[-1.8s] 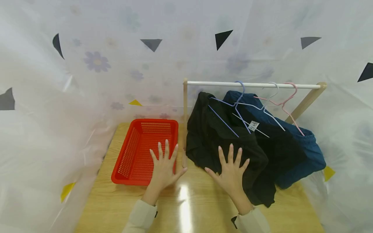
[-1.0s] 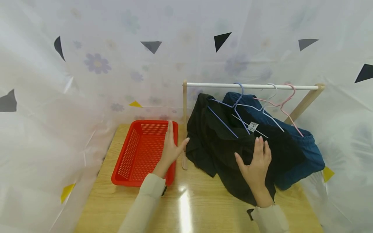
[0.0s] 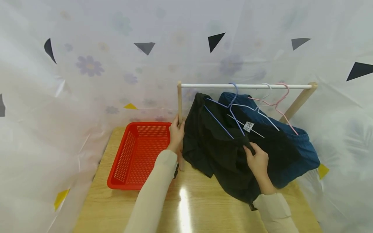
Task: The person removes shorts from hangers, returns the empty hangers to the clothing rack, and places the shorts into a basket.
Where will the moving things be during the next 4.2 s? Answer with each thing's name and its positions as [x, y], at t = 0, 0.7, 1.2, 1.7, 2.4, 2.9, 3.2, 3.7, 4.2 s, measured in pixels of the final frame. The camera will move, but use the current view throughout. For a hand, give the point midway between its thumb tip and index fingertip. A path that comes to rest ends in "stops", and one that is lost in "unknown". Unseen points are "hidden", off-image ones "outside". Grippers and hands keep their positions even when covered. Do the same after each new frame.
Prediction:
dark olive shorts: [221, 148] [223, 147] [229, 149] [233, 161] [226, 170] [217, 173] [213, 174] [212, 173] [213, 167]
blue hanger: [226, 114] [228, 113] [239, 120] [235, 135] [219, 150] [209, 150] [206, 149] [200, 147] [193, 143]
left hand: [185, 117] [185, 118] [184, 117] [177, 123] [178, 144] [173, 150] [173, 150] [169, 149] [163, 148]
right hand: [248, 145] [255, 143] [272, 153] [271, 165] [263, 171] [254, 166] [250, 162] [250, 153] [261, 153]

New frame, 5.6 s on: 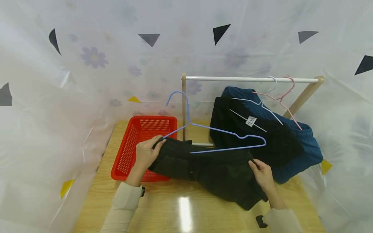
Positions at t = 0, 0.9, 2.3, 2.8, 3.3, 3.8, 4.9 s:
dark olive shorts: [210, 168] [214, 176] [216, 176] [214, 177] [215, 180] [212, 177] [212, 177]
blue hanger: [196, 135] [211, 144] [251, 154] [275, 139] [269, 125] [253, 113] [224, 112]
left hand: [166, 140] [180, 145] [185, 133] [189, 143] [198, 164] [187, 115] [187, 110]

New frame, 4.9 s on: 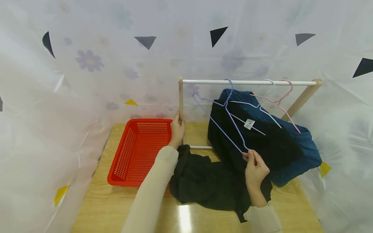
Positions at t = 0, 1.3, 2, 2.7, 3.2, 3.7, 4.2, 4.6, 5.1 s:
dark olive shorts: [210, 184] [210, 184] [207, 181] [205, 182] [202, 181] [195, 177] [182, 154] [150, 127] [146, 154]
left hand: [184, 113] [185, 113] [172, 127] [125, 149] [117, 160] [115, 165] stops
right hand: [251, 150] [207, 181] [208, 185] [210, 185] [212, 183] [211, 173] [198, 150] [167, 128] [156, 152]

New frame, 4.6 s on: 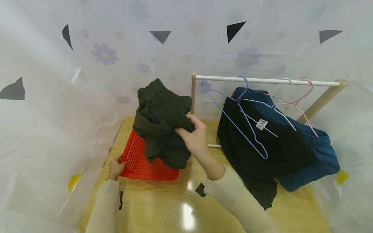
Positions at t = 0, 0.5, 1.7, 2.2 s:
dark olive shorts: [163, 123] [155, 149] [160, 157] [160, 157]
left hand: [125, 158] [126, 158] [127, 155] [162, 126]
right hand: [178, 125] [165, 148] [192, 163] [231, 166]

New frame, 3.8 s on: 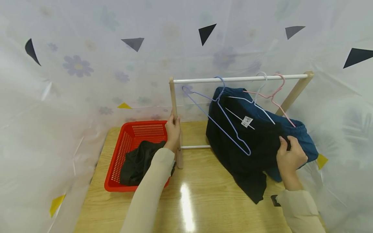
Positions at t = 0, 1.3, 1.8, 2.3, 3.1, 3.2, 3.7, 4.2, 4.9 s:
black shorts with white tag: [248, 144] [268, 173] [260, 185] [248, 185] [236, 174] [232, 172] [218, 170] [209, 168] [203, 173]
white hanger: [251, 111] [284, 149] [265, 171] [250, 175] [225, 149] [224, 147] [211, 144] [190, 138] [192, 141]
left hand: [181, 116] [180, 114] [180, 112] [176, 122] [195, 143] [193, 143] [185, 142] [165, 142] [166, 142]
right hand: [287, 135] [326, 191] [306, 214] [294, 213] [278, 166] [276, 162] [263, 151] [265, 146] [254, 166]

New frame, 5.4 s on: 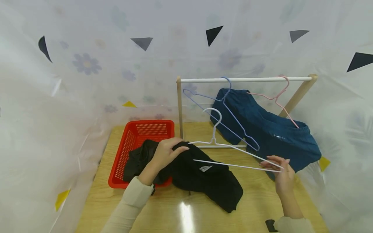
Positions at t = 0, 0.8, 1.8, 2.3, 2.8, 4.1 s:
white hanger: [216, 152] [229, 154] [304, 136] [283, 120] [256, 108] [239, 114]
left hand: [188, 146] [184, 132] [194, 151] [182, 122] [183, 110] unknown
right hand: [273, 160] [282, 171] [355, 182] [329, 154] [293, 133] unknown

